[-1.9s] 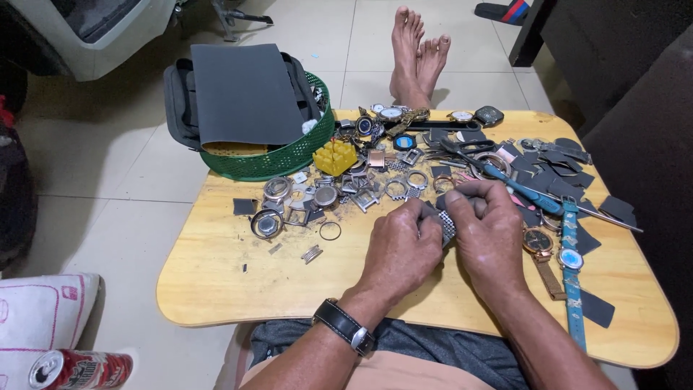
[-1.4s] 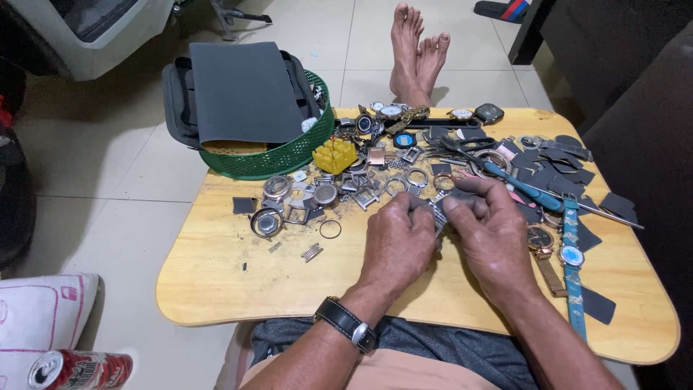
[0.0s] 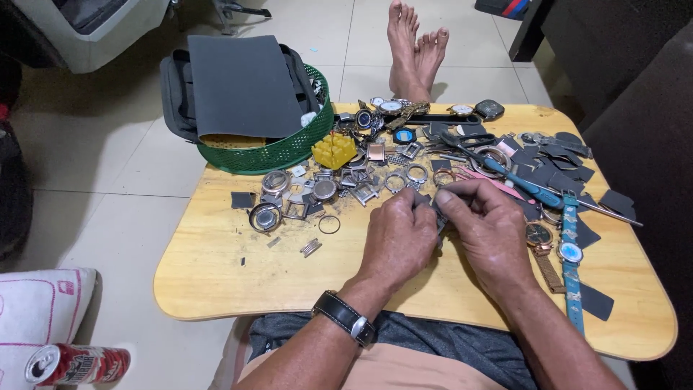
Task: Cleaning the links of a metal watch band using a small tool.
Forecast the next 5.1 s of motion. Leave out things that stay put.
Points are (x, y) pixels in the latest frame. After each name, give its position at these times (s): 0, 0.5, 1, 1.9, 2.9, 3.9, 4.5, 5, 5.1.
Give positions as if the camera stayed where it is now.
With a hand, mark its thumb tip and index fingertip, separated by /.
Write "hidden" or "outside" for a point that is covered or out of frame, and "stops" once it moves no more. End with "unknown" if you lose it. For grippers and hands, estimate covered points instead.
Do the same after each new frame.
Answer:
silver metal link watch band: (441, 222) (443, 227) (444, 225) (444, 223) (443, 226) (438, 203) (441, 204) (440, 215) (439, 202)
small dark sandpaper piece: (439, 207) (449, 196) (437, 204) (452, 196) (444, 213) (448, 211) (455, 207) (449, 211) (448, 217)
right hand: (440, 196)/(446, 189) (439, 197)/(451, 181) (438, 200)/(445, 188) (443, 200)/(452, 179) (444, 195)/(453, 186) (442, 201)/(459, 182) (459, 189)/(472, 177) (441, 198)/(457, 180) (445, 201)/(459, 180)

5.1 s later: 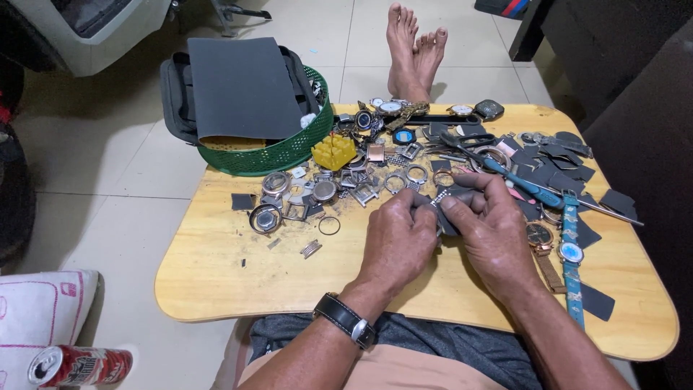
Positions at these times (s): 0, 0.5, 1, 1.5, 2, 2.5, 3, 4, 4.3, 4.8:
silver metal link watch band: (440, 202) (437, 209) (442, 226) (444, 226) (447, 223) (442, 225) (446, 222) (437, 199) (438, 200) (437, 213)
small dark sandpaper piece: (448, 217) (452, 208) (446, 209) (450, 201) (455, 197) (450, 201) (458, 195) (444, 221) (444, 219) (445, 211)
left hand: (422, 214)/(433, 213) (419, 210)/(430, 209) (426, 215)/(435, 215) (429, 220)/(438, 222) (428, 217)/(442, 219) (427, 217)/(439, 219) (428, 216)/(441, 216) (413, 207)/(422, 204) (415, 207)/(425, 207) (417, 209)/(428, 209)

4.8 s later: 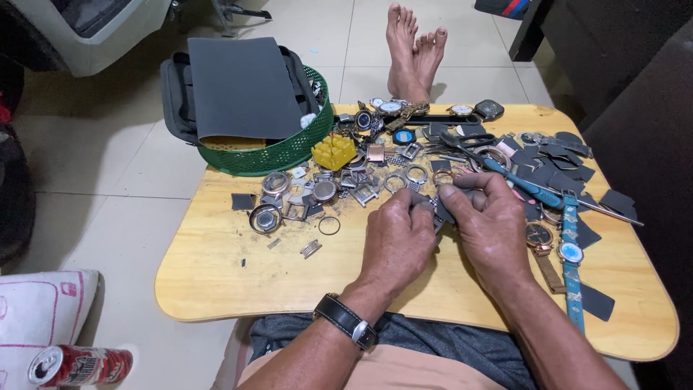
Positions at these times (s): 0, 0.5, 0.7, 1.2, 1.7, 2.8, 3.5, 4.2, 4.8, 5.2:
small dark sandpaper piece: (445, 210) (443, 218) (442, 208) (442, 211) (443, 201) (446, 205) (451, 207) (449, 211) (456, 199) (445, 210)
left hand: (417, 208)/(427, 208) (415, 208)/(426, 208) (429, 214)/(439, 215) (423, 215)/(435, 216) (425, 216)/(436, 219) (421, 212)/(430, 213) (415, 208)/(425, 208) (422, 214)/(435, 213) (429, 220)/(440, 221) (420, 213)/(428, 214)
right hand: (447, 190)/(460, 179) (435, 201)/(441, 186) (435, 190)/(445, 182) (440, 201)/(445, 188) (446, 191)/(453, 183) (445, 200)/(457, 180) (451, 191)/(463, 177) (442, 199)/(453, 180) (454, 195)/(466, 178) (444, 199)/(456, 183)

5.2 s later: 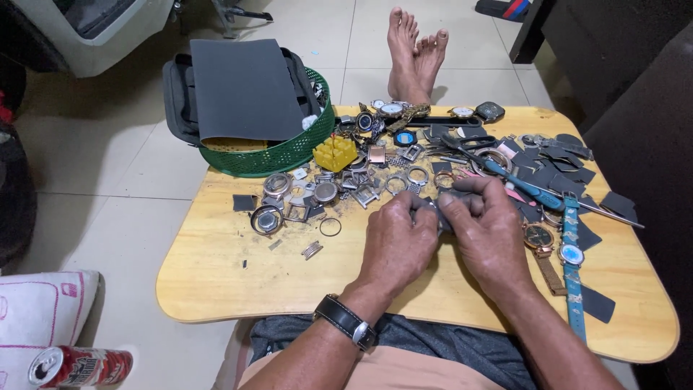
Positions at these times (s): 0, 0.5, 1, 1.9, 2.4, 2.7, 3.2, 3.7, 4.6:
silver metal link watch band: (435, 209) (440, 219) (447, 222) (447, 224) (443, 226) (441, 224) (438, 205) (440, 208) (445, 221)
left hand: (421, 213)/(428, 214) (424, 215)/(434, 215) (429, 221)/(442, 221) (431, 223)/(441, 224) (427, 217)/(437, 220) (427, 218)/(436, 219) (422, 212)/(431, 212) (420, 211)/(431, 210) (428, 218)/(438, 222)
right hand: (445, 199)/(457, 183) (442, 198)/(458, 178) (445, 193)/(447, 181) (443, 197)/(455, 186) (434, 201)/(439, 192) (438, 204)/(447, 184) (444, 205)/(455, 183) (454, 189)/(463, 178) (450, 191)/(458, 183)

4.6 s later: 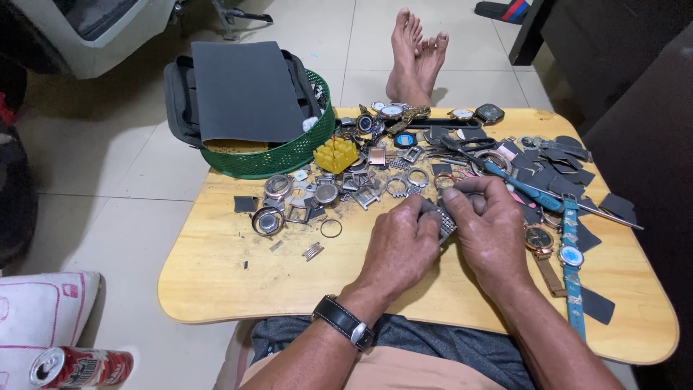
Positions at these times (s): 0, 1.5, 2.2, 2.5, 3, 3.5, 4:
left hand: (428, 219)/(439, 223) (430, 227)/(436, 214) (428, 219)/(432, 210) (429, 220)/(432, 210) (433, 220)/(442, 220) (426, 214)/(435, 215) (425, 210)/(433, 211)
right hand: (450, 193)/(458, 184) (436, 202)/(445, 185) (445, 201)/(460, 179) (445, 202)/(460, 184) (440, 192)/(444, 183) (442, 201)/(446, 183) (454, 189)/(462, 180)

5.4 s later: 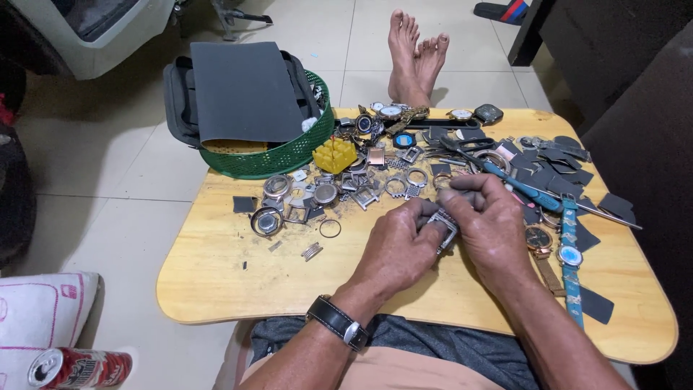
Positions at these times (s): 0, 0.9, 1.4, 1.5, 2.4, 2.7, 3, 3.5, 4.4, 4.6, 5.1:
silver metal link watch band: (444, 227) (448, 226) (447, 218) (446, 225) (447, 225) (450, 226) (449, 224) (445, 216) (441, 207) (444, 210) (438, 219)
left hand: (432, 230)/(438, 214) (440, 226)/(443, 217) (437, 220)/(440, 213) (440, 224)/(443, 217) (440, 224)/(444, 214) (444, 225)/(446, 216) (444, 225)/(446, 216) (437, 217)/(442, 211) (445, 212)/(444, 215) (439, 217)/(444, 219) (437, 223)/(441, 228)

